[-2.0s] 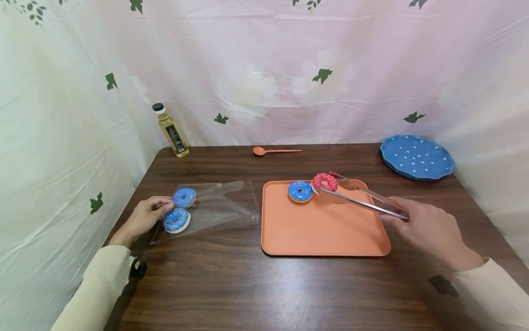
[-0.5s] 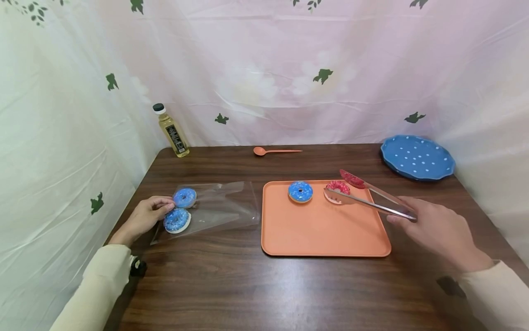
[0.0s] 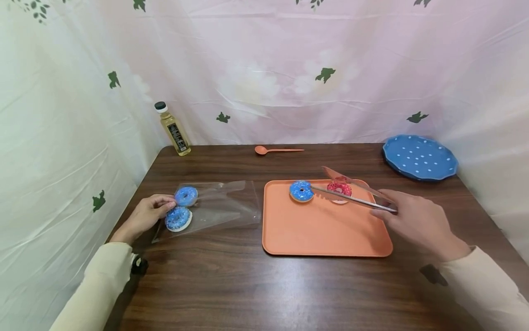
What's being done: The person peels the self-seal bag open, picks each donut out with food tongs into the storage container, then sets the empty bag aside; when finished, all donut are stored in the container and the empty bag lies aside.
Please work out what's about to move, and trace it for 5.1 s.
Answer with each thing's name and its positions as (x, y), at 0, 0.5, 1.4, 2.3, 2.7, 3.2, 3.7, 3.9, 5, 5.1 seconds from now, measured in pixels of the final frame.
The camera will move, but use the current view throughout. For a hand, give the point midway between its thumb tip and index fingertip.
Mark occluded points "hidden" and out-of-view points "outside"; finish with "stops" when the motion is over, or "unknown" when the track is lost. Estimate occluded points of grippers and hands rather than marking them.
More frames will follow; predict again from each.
metal food tongs: (355, 193) (336, 191) (297, 197) (280, 201) (262, 206) (245, 205) (228, 199) (223, 198) (224, 194) (226, 194)
right hand: (379, 204) (361, 204) (319, 207) (301, 209) (281, 212) (272, 211) (250, 205) (246, 201) (248, 201) (250, 199)

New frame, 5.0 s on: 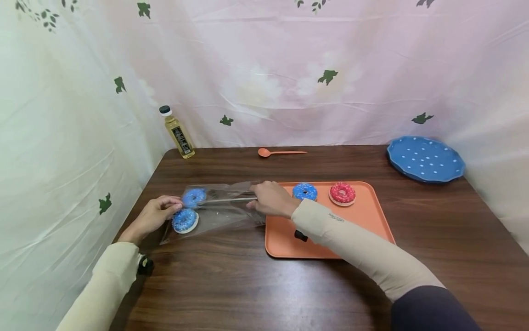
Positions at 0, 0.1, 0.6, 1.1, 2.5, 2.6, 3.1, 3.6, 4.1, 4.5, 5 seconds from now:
metal food tongs: (227, 196) (229, 196) (249, 201) (236, 200) (280, 205) (285, 205) (301, 211) (321, 218) (344, 228) (353, 233) (358, 229)
blue donut with tan base: (194, 198) (196, 199) (212, 201) (209, 200) (245, 204) (249, 203) (264, 206) (281, 212) (299, 221) (308, 226) (308, 230)
right hand: (251, 203) (253, 201) (274, 210) (258, 203) (303, 216) (308, 216) (326, 221) (348, 232) (371, 241) (384, 244) (385, 240)

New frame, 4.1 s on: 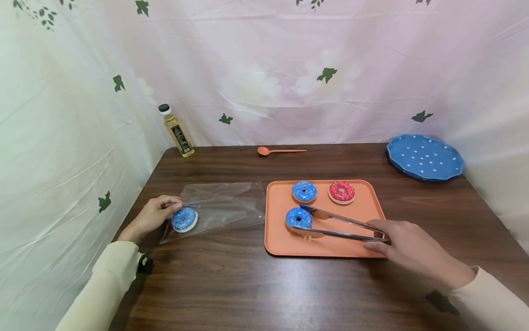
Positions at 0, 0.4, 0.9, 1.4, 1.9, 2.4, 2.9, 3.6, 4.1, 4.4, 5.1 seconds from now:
metal food tongs: (343, 226) (352, 231) (357, 227) (335, 210) (298, 198) (276, 203) (261, 205) (243, 207) (225, 209) (219, 207) (241, 205)
blue donut with tan base: (298, 220) (307, 224) stops
blue donut with white base: (184, 220) (184, 220) (184, 220) (184, 220) (184, 220) (184, 220) (184, 220) (184, 220) (184, 220) (184, 220) (207, 213)
right hand: (370, 239) (383, 242) (384, 239) (362, 220) (324, 206) (299, 207) (284, 209) (264, 211) (252, 212) (241, 209) (264, 205)

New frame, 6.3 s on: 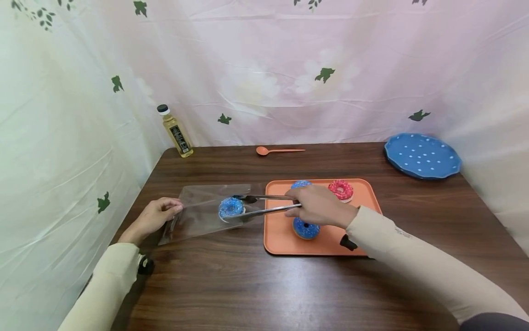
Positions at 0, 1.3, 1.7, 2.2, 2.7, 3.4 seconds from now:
metal food tongs: (267, 204) (359, 215) (383, 223) (396, 234) (407, 235) (412, 207)
blue donut with white base: (231, 210) (312, 206) (333, 212) (343, 223) (349, 226) (349, 226)
right hand: (289, 210) (387, 227) (417, 237) (430, 249) (443, 247) (447, 225)

